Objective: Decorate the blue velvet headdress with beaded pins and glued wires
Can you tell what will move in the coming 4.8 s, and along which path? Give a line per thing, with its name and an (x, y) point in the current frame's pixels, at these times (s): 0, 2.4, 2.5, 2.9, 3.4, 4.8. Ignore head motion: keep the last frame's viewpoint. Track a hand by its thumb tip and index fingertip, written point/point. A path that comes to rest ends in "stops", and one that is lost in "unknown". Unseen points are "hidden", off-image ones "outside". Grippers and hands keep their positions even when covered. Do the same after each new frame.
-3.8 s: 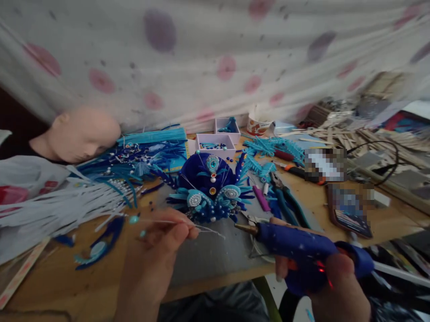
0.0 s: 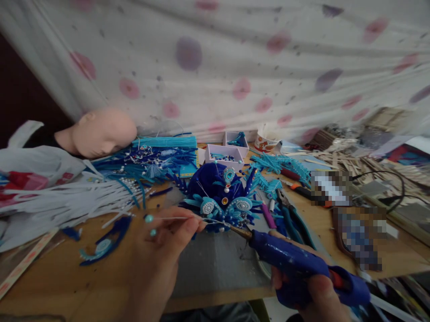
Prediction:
blue hot glue gun: (297, 265) (325, 222) stops
twisted pair of beaded wires: (183, 219) (175, 177) (180, 183) (186, 183) (193, 187) (202, 190)
left hand: (196, 217)/(190, 220) (185, 182)/(183, 182) (189, 186)/(187, 187) (197, 182)/(196, 185) (199, 192)/(200, 193) (204, 193)/(195, 185)

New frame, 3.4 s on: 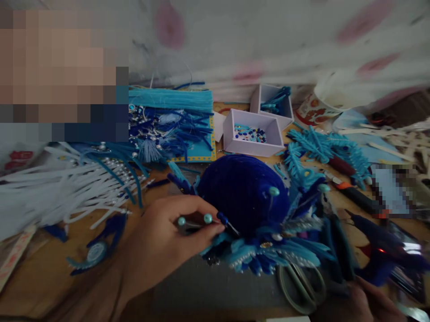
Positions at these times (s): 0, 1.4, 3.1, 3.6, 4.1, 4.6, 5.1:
twisted pair of beaded wires: (212, 224) (239, 277) (231, 260) (215, 268) stops
wire with turquoise bead: hidden hidden hidden hidden hidden (148, 258) outside
left hand: (221, 222)/(222, 227) (235, 250)/(214, 207) (224, 238)/(209, 206) (107, 220)/(127, 197) (174, 249)/(174, 248) (155, 254)/(163, 259) outside
right hand: (343, 276)/(351, 286) (351, 295)/(338, 275) (351, 294)/(341, 279) (347, 288)/(347, 281) unknown

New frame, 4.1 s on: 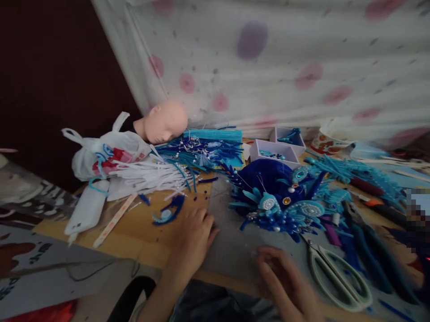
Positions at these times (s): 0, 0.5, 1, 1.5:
wire with turquoise bead: hidden (202, 221) (185, 230) (188, 200)
left hand: (215, 228)/(215, 228) (207, 218)/(211, 225) (175, 226)/(177, 239) (192, 208)/(195, 206)

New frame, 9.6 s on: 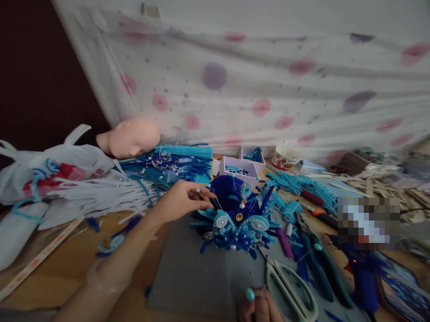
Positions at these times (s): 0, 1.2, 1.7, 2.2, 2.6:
wire with turquoise bead: (207, 199) (178, 259) (192, 237) (199, 235) (194, 239)
wire with turquoise bead: hidden (174, 273) (172, 242) (175, 238) (174, 238)
left hand: (215, 207)/(215, 203) (199, 286)/(201, 289) (206, 248)/(209, 254) (208, 249)/(211, 254) (206, 252)/(210, 257)

